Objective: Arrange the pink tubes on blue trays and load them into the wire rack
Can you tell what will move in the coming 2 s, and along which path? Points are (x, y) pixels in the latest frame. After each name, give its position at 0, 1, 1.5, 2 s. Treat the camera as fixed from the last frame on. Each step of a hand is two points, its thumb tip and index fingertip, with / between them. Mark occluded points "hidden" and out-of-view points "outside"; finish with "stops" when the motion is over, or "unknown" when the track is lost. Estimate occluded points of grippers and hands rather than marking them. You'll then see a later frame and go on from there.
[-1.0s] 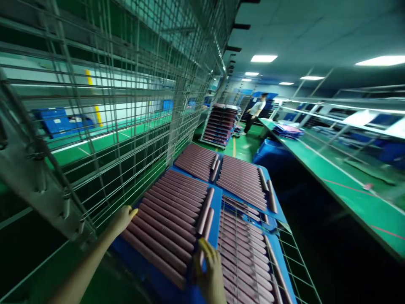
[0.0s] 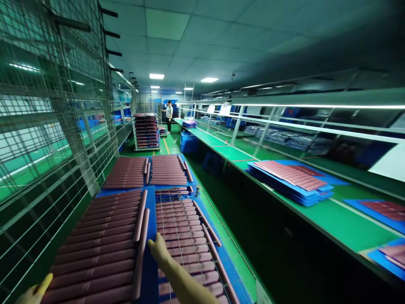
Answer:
blue tray of pink tubes: (104, 249) (115, 248) (123, 254) (212, 254)
left hand: (51, 277)/(52, 280) (73, 265)/(72, 272) (76, 264)/(72, 264) (170, 236)/(160, 238)
right hand: (150, 241)/(151, 238) (158, 240)/(158, 227) (172, 241)/(172, 226) (268, 240)/(253, 227)

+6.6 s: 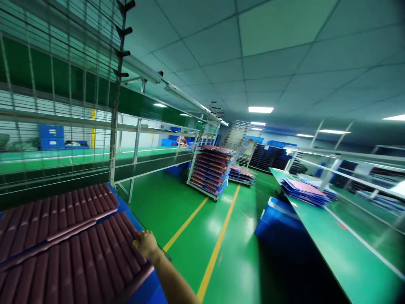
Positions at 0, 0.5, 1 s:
blue tray of pink tubes: (73, 266) (66, 299) (87, 285)
right hand: (136, 243)/(138, 240) (139, 235)/(143, 229) (136, 232)/(143, 222)

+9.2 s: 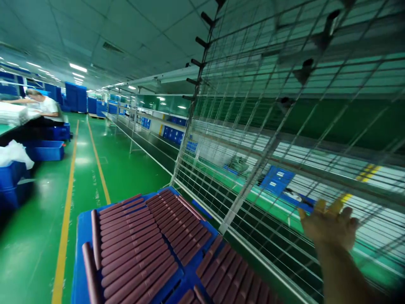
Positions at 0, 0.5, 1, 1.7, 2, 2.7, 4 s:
hinged wire rack shelf: (266, 169) (265, 183) (279, 182) stops
blue tray of pink tubes: (190, 297) (190, 297) outside outside outside outside outside
right hand: (306, 205)/(326, 200) (308, 238)/(326, 231) unknown

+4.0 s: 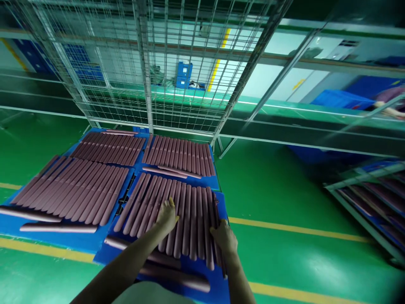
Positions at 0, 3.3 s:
bunch of pink tubes: (216, 232) outside
left hand: (176, 216)/(170, 199) outside

